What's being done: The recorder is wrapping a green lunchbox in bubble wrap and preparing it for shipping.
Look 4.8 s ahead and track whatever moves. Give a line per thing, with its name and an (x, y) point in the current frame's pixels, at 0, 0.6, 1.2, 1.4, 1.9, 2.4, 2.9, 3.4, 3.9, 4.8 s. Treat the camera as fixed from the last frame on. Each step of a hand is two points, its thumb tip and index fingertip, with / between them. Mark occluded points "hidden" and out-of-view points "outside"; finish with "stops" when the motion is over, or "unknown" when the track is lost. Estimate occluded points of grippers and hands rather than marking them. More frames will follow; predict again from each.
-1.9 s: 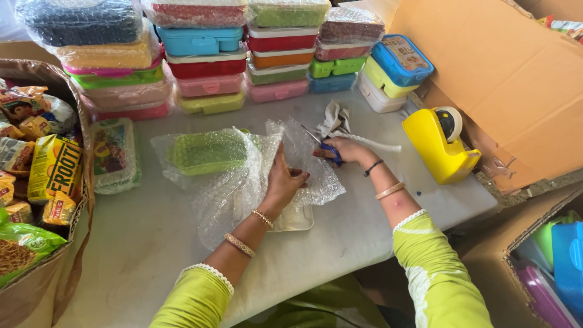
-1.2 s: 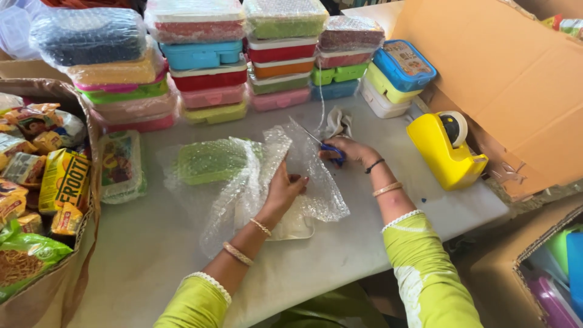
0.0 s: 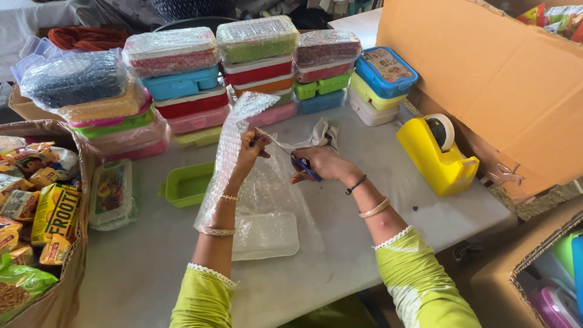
clear bubble wrap sheet: (251, 173) (230, 182) (217, 181) (211, 175) (228, 184) (215, 186) (225, 191) (224, 178) (221, 182) (229, 179)
blue-handled scissors: (297, 161) (298, 164) (356, 151) (367, 149) (355, 148) stops
thin bubble wrap strip: (288, 147) (290, 153) (293, 159) (293, 159) (313, 154) (337, 147) (401, 188) (497, 259) (497, 228) hidden
left hand: (263, 138)/(263, 136) (273, 151)/(272, 151) (262, 150)/(262, 145) (263, 151)/(259, 138) (271, 163)/(263, 141) (258, 183)/(254, 167) (253, 183)/(254, 173) (254, 181)/(256, 172) (253, 182)/(254, 172) (283, 169)/(282, 154)
right hand: (291, 184)/(303, 168) (291, 189)/(304, 168) (350, 143)/(359, 130) (364, 144)/(373, 129) (301, 163)/(299, 151) (349, 128)/(337, 118) (420, 209)/(426, 199) (539, 248)/(548, 243) (527, 257)/(525, 246) (508, 244)/(512, 244)

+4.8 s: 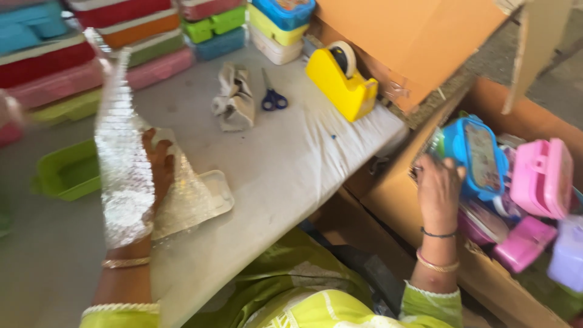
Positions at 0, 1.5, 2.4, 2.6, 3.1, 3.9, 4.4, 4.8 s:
clear bubble wrap sheet: (141, 169) (153, 175) (164, 164) (169, 162) (183, 151) (186, 167) (234, 181) (141, 153)
left hand: (205, 143)/(200, 127) (155, 142)/(118, 122) (98, 159)/(65, 149) (90, 163)/(53, 155) (88, 183)/(48, 166) (233, 210)/(229, 186) (269, 218)/(251, 184) (165, 186)/(182, 159)
right hand: (421, 167)/(424, 166) (247, 137)/(245, 119) (213, 120)/(209, 102) (221, 110)/(217, 94) (249, 85)/(242, 71) (186, 135)/(164, 118) (222, 112)/(198, 109) (223, 125)/(190, 133)

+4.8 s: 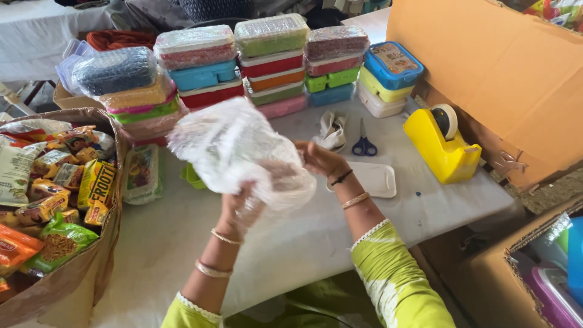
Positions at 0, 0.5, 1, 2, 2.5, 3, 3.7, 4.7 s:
clear bubble wrap sheet: (244, 153) (255, 160) (286, 161) (275, 180) (260, 174) (253, 173) (245, 181) (251, 174)
left hand: (253, 181)/(270, 164) (240, 166)/(227, 151) (238, 158)/(237, 165) (217, 158)/(219, 147) (199, 160)/(202, 155) (194, 162)/(191, 158) (184, 172)/(181, 158) (183, 167)/(189, 162)
right hand: (308, 146)/(281, 148) (306, 128)/(307, 124) (335, 130)/(287, 134) (298, 145)/(299, 128) (298, 162)/(292, 148) (268, 211)/(252, 186) (259, 210)/(259, 205) (274, 160)/(282, 133)

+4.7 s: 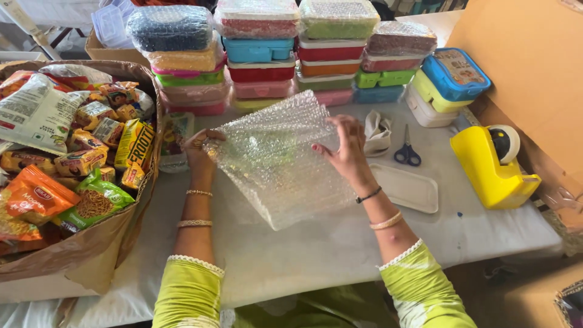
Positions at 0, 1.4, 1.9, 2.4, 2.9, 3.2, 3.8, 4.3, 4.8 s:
clear bubble wrap sheet: (282, 159) (306, 139) (319, 199) (317, 204) (313, 223) stops
blue-handled scissors: (407, 150) (407, 150) (407, 150) (407, 150) (407, 150) (407, 150) (411, 151) (424, 170) (430, 279)
left hand: (214, 140)/(221, 136) (256, 149)/(252, 124) (263, 169)/(285, 158) (337, 207)/(337, 183) (354, 224)/(343, 185) (355, 225)/(343, 186) (356, 229)/(352, 192) stops
right hand: (310, 149)/(324, 123) (342, 143)/(342, 119) (352, 245)/(355, 209) (342, 270)/(352, 233) (399, 239)/(409, 221) (403, 226)/(403, 212) (404, 161)/(416, 157) (427, 181)/(434, 161) (435, 292)/(418, 270)

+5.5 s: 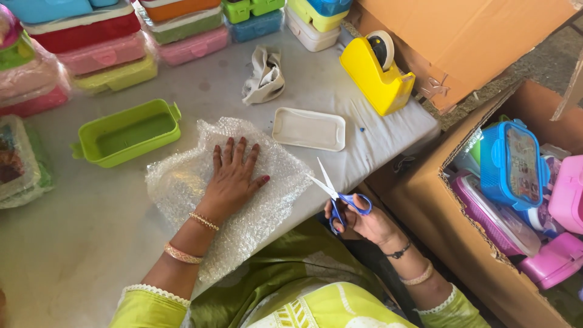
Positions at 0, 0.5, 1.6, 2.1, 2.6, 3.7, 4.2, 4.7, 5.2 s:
blue-handled scissors: (339, 198) (337, 204) (337, 189) (335, 188) (337, 188) (318, 177) (316, 175) (312, 172) (314, 169)
left hand: (268, 177)/(255, 144) (271, 179)/(254, 145) (278, 189)/(264, 146) (280, 192)/(265, 148) (280, 193)/(269, 148) (283, 201)/(281, 157) (283, 202)/(282, 158) (273, 177)/(257, 146) (275, 181)/(243, 134)
right hand: (359, 196)/(329, 209) (360, 204)/(327, 217) (353, 190)/(326, 198) (350, 185)/(328, 199) (348, 184)/(329, 198) (325, 174)/(315, 188) (320, 171)/(315, 184) (317, 167)/(310, 180) (314, 164)/(311, 177)

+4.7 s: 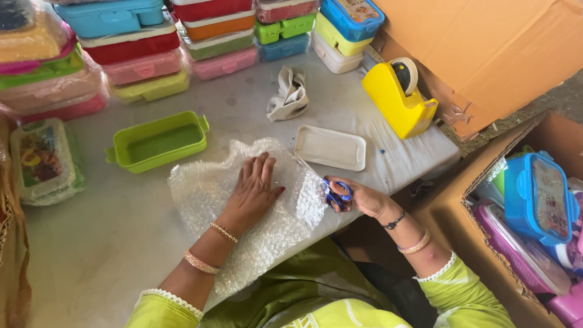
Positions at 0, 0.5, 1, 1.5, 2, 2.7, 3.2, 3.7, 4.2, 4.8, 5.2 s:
clear bubble wrap sheet: (248, 208) (252, 202) (253, 204) (253, 203) (253, 204) (255, 204) (257, 206) (257, 204) (254, 202) (256, 204) (257, 200)
blue-handled scissors: (330, 188) (332, 185) (323, 183) (319, 180) (317, 174) (310, 168) (315, 167) (302, 158) (300, 153) (295, 145) (292, 142)
left hand: (288, 190)/(275, 158) (290, 194)/(262, 146) (291, 193)/(263, 146) (291, 194)/(266, 147) stops
right hand: (333, 183)/(324, 195) (330, 180)/(326, 192) (324, 186)/(317, 187) (318, 186)/(310, 182) (318, 175)/(307, 180) (312, 167)/(303, 168) (313, 167)/(306, 174) (301, 156)/(294, 164) (299, 158)/(295, 162) (292, 152)/(293, 156) (293, 156)/(293, 152)

